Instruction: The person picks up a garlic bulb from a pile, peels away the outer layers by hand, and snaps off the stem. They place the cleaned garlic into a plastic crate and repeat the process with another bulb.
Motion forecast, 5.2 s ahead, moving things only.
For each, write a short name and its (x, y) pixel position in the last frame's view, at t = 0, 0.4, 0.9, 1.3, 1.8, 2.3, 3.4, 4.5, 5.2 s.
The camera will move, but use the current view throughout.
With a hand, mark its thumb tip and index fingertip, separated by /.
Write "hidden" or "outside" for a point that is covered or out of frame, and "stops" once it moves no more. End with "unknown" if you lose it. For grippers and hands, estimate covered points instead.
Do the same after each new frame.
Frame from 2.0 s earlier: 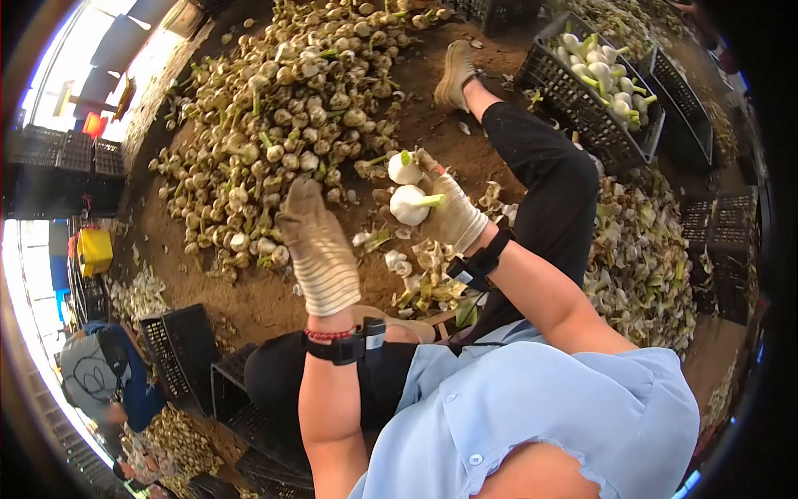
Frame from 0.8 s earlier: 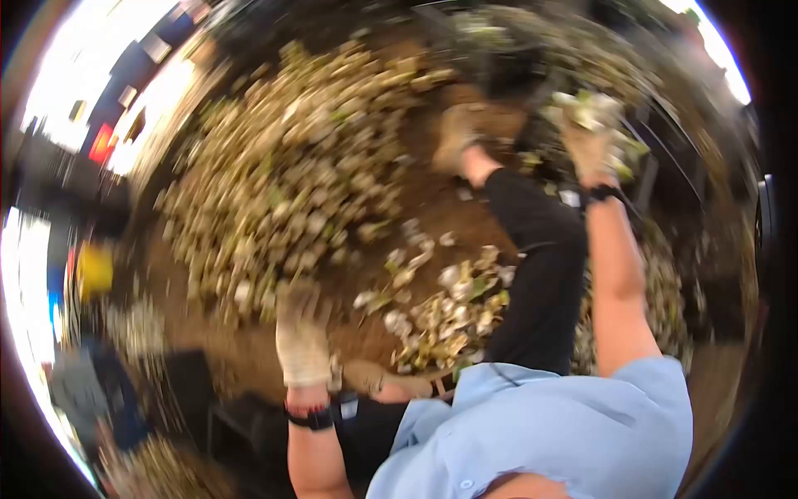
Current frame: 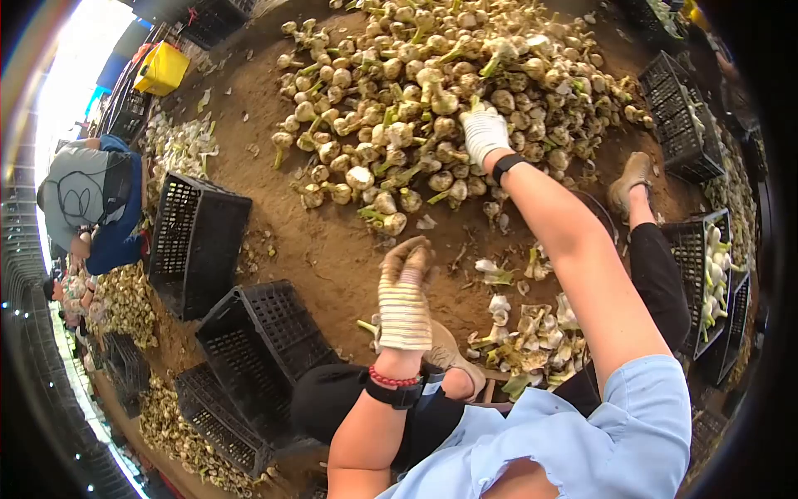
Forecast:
garlic bulb with green stem: (475, 110) (449, 242) (452, 268) (494, 307) (497, 301) (503, 328) (527, 321) (527, 323) (502, 303)
left hand: (419, 253)/(420, 243) (456, 257)/(450, 233) (444, 324)/(444, 289) (505, 341)/(493, 289) (495, 339)/(476, 283) (513, 356)/(481, 302) (532, 347)/(518, 312) (520, 335)/(520, 323) (481, 317)/(473, 294)
right hand: (470, 123)/(469, 117) (476, 266)/(470, 231) (482, 391)/(462, 350) (586, 396)/(585, 334) (583, 424)/(586, 373) (562, 368)/(555, 341) (552, 316)/(552, 295) (544, 332)/(550, 316) (531, 316)/(522, 282)

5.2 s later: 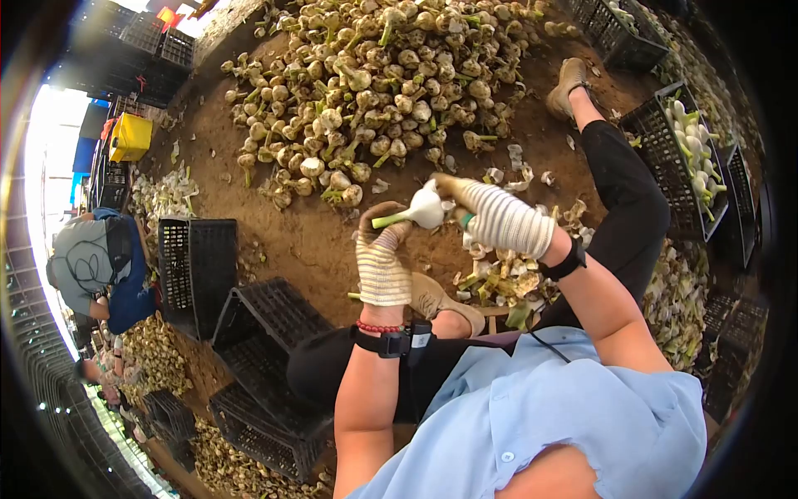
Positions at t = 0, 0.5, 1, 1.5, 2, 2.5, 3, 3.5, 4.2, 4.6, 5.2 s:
garlic bulb with green stem: (424, 210) (398, 194) (374, 215) (419, 228) (454, 241) (467, 246) (448, 257) (468, 269) (442, 258) (449, 269) (441, 258)
garlic bulb with green stem: hidden hidden (402, 98) (418, 179) (456, 205) (464, 214) (458, 214) (466, 221) (460, 220) (458, 214) (461, 209)
left hand: (403, 224)/(389, 206) (365, 208)/(362, 197) (355, 188)/(364, 185) (415, 189)/(413, 178) (464, 227)/(441, 197) (477, 231)/(451, 196) (428, 205)/(447, 190) (485, 237)/(447, 187) (476, 249)/(444, 201) (434, 217)/(445, 196) (431, 211)/(427, 207)
right hand: (462, 216)/(442, 188) (436, 187)/(437, 180) (408, 106)/(405, 95) (447, 192)/(419, 163) (455, 202)/(451, 185) (478, 206)/(469, 191) (503, 224)/(479, 215) (505, 212)/(482, 193) (488, 216)/(472, 200) (494, 224)/(484, 208) (531, 209)/(518, 201)

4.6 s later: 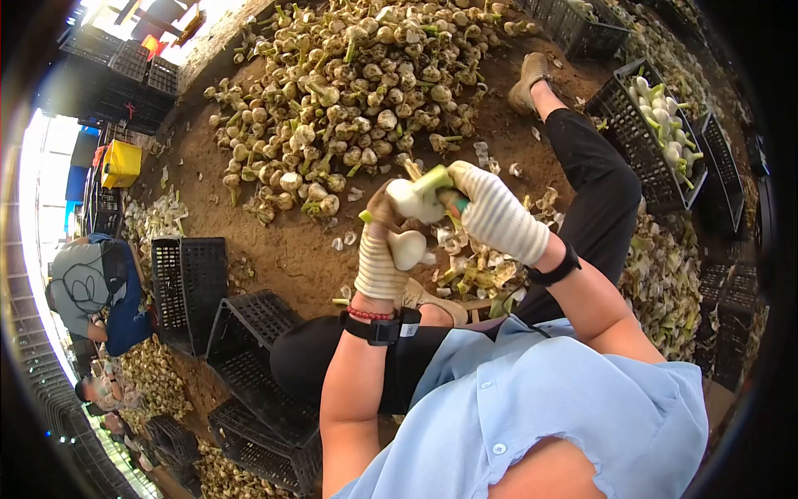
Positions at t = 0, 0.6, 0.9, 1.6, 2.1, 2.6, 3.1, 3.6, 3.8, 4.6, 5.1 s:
garlic bulb with green stem: (407, 249) (400, 242) (405, 243) (388, 242) (493, 199) hidden hidden hidden hidden hidden hidden
garlic bulb with green stem: (408, 197) (414, 194) (410, 195) (397, 192) (493, 167) hidden hidden hidden hidden hidden hidden
left hand: (385, 200)/(398, 184) (386, 199)/(383, 197) (404, 204)/(395, 197) (382, 207)/(371, 196) (493, 177)/(468, 149) (471, 160)/(463, 132) (352, 184)/(350, 170) (391, 215)/(384, 193) (393, 215)/(387, 197) (405, 224)/(403, 211) (414, 189)/(412, 180)
right hand: (441, 201)/(431, 189) (479, 186)/(468, 181) (446, 189)/(436, 164) (474, 203)/(462, 181) (505, 154)/(480, 162) (577, 13)/(566, 14) (454, 141)/(438, 180) (414, 183)/(424, 262) (414, 183)/(401, 259) (440, 160)/(434, 217) (434, 164)/(423, 209)

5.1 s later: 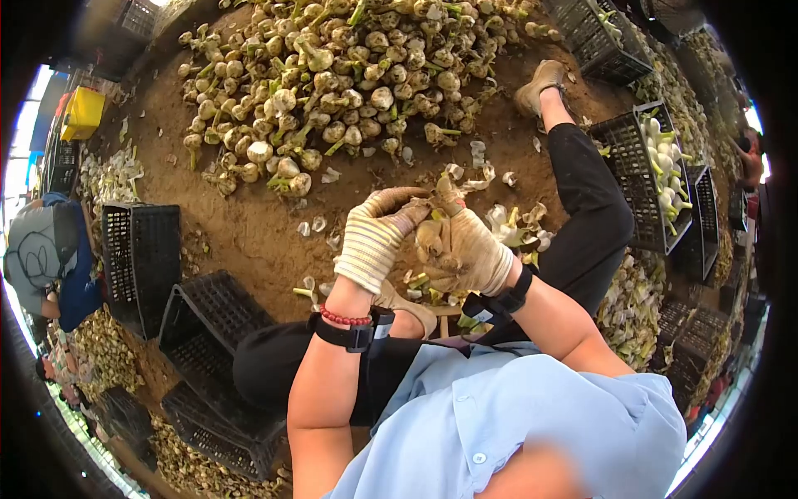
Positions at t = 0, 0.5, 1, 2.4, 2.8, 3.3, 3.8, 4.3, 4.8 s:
garlic bulb with thick green stem: hidden hidden (386, 87) (411, 206) (419, 217) (403, 229) (398, 223) (410, 220) (431, 227)
left hand: (422, 206)/(419, 193) (383, 218)/(378, 201) (362, 194)/(358, 192) (401, 215)/(394, 190) (414, 216)/(388, 190) (377, 225)/(370, 208) (389, 255)/(388, 241) (387, 246)/(388, 244) (440, 260)/(407, 196)
right hand: (452, 180)/(436, 240) (403, 182)/(385, 231) (388, 109)/(381, 92) (447, 205)/(431, 192) (447, 224)/(434, 208) (452, 215)/(453, 186) (433, 221)/(435, 199) (456, 214)/(455, 188) (464, 226)/(416, 212)

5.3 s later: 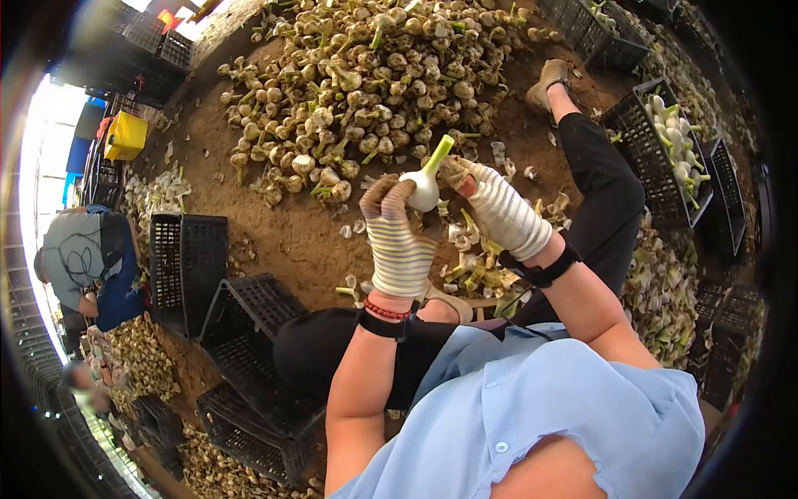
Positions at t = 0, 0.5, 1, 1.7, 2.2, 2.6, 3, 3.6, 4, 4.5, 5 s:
garlic bulb with thick green stem: (420, 190) (423, 193) (429, 182) (405, 189) (412, 185) (421, 180) (428, 184) (397, 208) (393, 213) (425, 218) (418, 235)
garlic bulb with thin green stem: (456, 137) (456, 137) (456, 137) (456, 137) (456, 137) (456, 137) (456, 137) (456, 137) (454, 133) (421, 173) (433, 208)
left hand: (430, 213)/(413, 181) (430, 219)/(407, 185) (413, 189)/(408, 183) (382, 189)/(379, 184) (409, 198)/(398, 181) (413, 210)/(410, 198) (406, 209)/(401, 209) (388, 186)/(379, 177) (383, 183)/(387, 181) (432, 180)/(415, 164) (447, 224)/(417, 189)
right hand: (444, 177)/(428, 169) (446, 185)/(436, 176) (448, 208)/(437, 197) (482, 194)/(465, 171) (444, 188)/(434, 165) (459, 175)/(460, 160) (491, 170)/(489, 157) (421, 203)/(398, 189) (450, 138)/(463, 131) (453, 186)/(438, 144) (446, 197)/(435, 179)

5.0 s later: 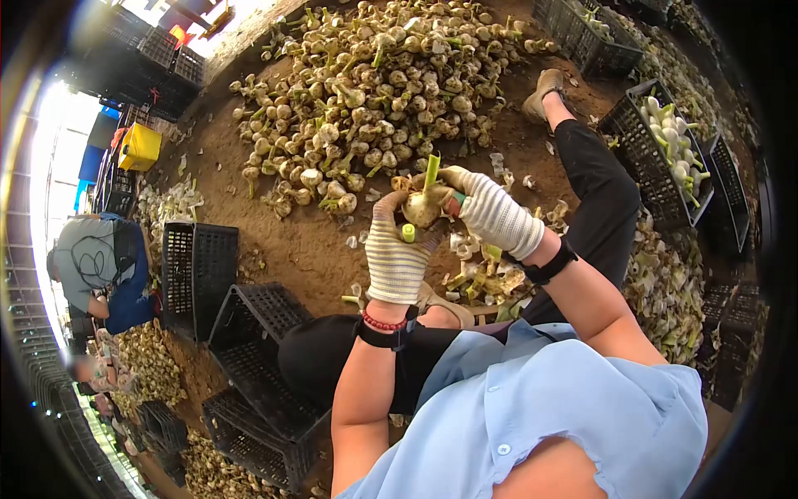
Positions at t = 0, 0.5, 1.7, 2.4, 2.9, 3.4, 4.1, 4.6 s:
garlic bulb with thick green stem: (410, 235) (393, 233) (407, 230) (412, 232) (407, 216) (398, 236) (400, 239) (423, 226)
garlic bulb with thin green stem: (421, 208) (409, 208) (410, 203) (429, 197) (417, 181) (405, 186) (432, 195) (437, 176)
left hand: (438, 225)/(408, 192) (430, 226)/(402, 193) (429, 223)/(400, 185) (408, 194)/(398, 179) (436, 201)/(413, 189) (378, 199)/(379, 195) (414, 219)/(415, 204) (409, 188)/(404, 183)
right hand: (434, 198)/(425, 184) (423, 197)/(417, 186) (429, 191)/(420, 186) (461, 184)/(450, 188) (438, 198)/(429, 193) (476, 159)/(470, 161) (452, 175)/(453, 165) (458, 183)/(437, 156)

